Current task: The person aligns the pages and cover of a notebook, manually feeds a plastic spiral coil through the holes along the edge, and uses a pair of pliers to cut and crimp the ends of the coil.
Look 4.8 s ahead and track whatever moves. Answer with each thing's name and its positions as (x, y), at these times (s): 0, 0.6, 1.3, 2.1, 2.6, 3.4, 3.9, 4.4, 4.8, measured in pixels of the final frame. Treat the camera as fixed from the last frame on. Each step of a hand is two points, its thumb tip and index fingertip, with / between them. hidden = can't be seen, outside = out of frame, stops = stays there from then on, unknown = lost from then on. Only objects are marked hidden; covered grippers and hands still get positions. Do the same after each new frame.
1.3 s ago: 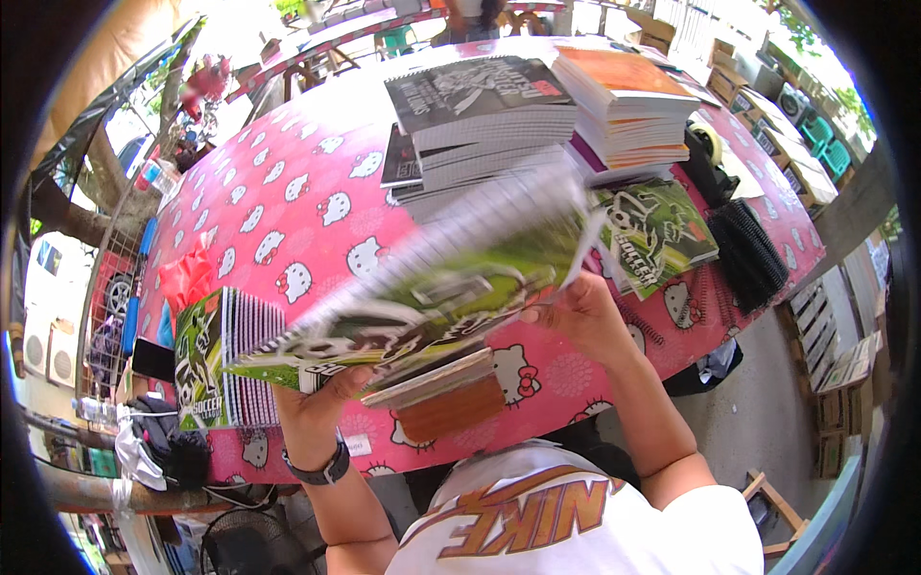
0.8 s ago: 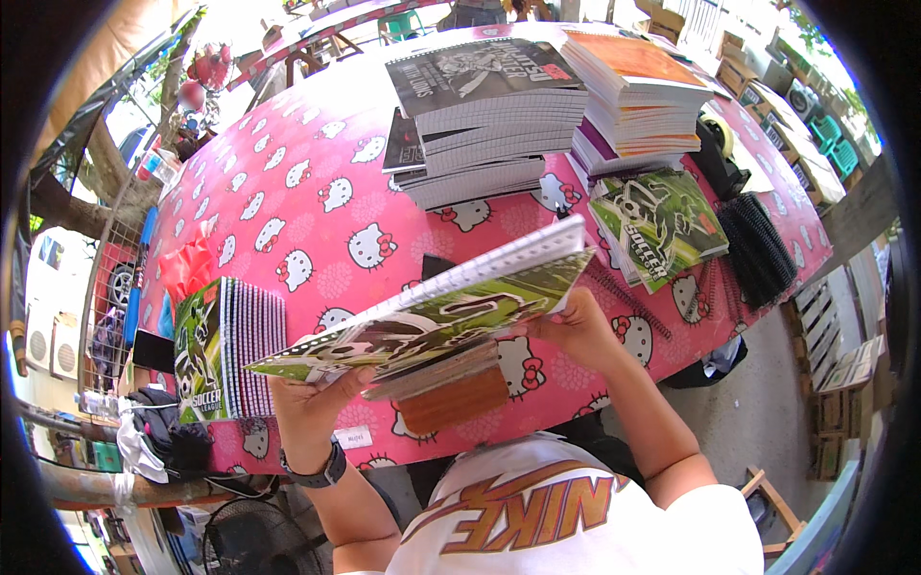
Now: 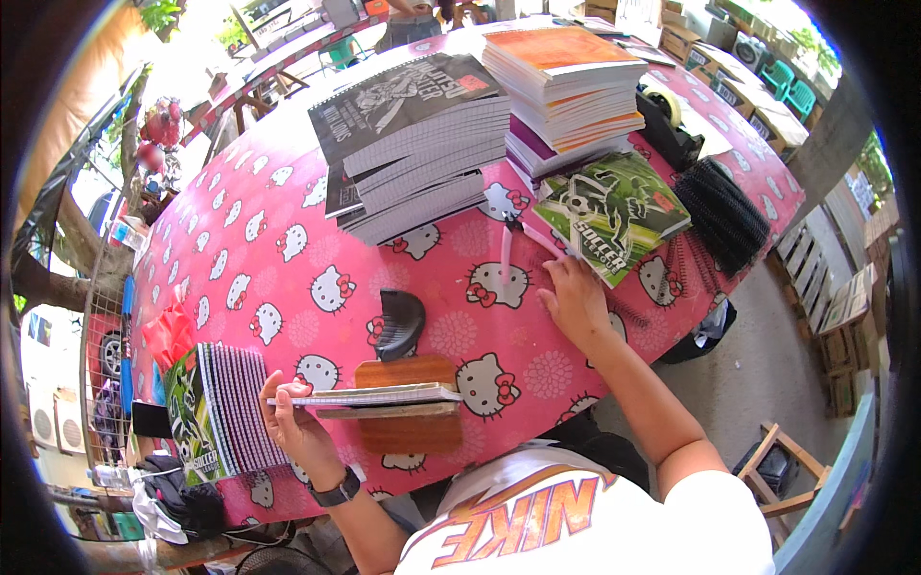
green soccer notebook: (377, 397) (361, 399) stops
black plastic spiral coil: hidden (487, 373) (478, 385) (472, 386) (468, 378) (486, 426) (488, 428) (485, 421) (510, 409)
left hand: (278, 395)/(272, 369) (457, 390)/(418, 347) (450, 390)/(422, 349) (423, 411)/(417, 403) (427, 413)/(425, 407) (432, 413)/(430, 411) (430, 418)/(427, 415) (440, 410)/(431, 399) (451, 414)/(442, 387)
right hand: (542, 289)/(547, 271) (468, 388)/(454, 367) (457, 391)/(436, 382) (456, 402)/(436, 394) (460, 396)/(438, 384) (471, 421)/(452, 417) (469, 422)/(443, 410) (474, 390)/(447, 360) (523, 397)/(515, 382)

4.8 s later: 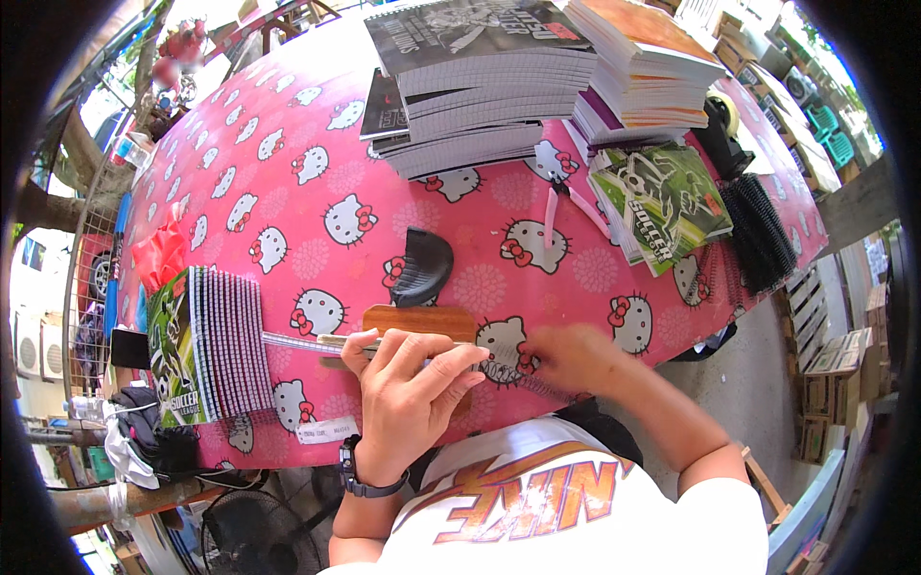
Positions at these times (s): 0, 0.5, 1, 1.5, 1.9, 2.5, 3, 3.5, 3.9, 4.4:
green soccer notebook: (374, 352) (369, 348) (374, 345) (429, 355) (379, 353) (375, 347) (378, 350) (379, 339) (382, 345) (388, 348)
black plastic spiral coil: (532, 379) (542, 363) (539, 365) (564, 375) (526, 348) (533, 381) (556, 377) (551, 370) (527, 357) (495, 361)
black curved rubber tool: (423, 266) (423, 266) (423, 266) (423, 266) (423, 266) (486, 297) (509, 350) (476, 354) (455, 315) (402, 340)
wooden slotted stand: (417, 356) (417, 356) (417, 356) (417, 356) (417, 356) (417, 347) (430, 357) stops
left hand: (482, 379)/(477, 347) (485, 370)/(475, 348) (470, 362)/(465, 348) (416, 346)/(423, 335) (466, 363)/(450, 349) (488, 381)/(470, 368) (446, 371)/(421, 350) (458, 354)/(423, 312) (430, 347)/(370, 290) (425, 348)/(350, 279)
right hand: (539, 368)/(533, 350) (506, 286)/(499, 257) (584, 387)/(579, 361) (658, 332)/(661, 321) (502, 272)/(497, 249) (490, 337)/(479, 279) (580, 324)/(484, 325) (548, 354)/(482, 344) (482, 327)/(443, 299) (459, 346)/(414, 328)

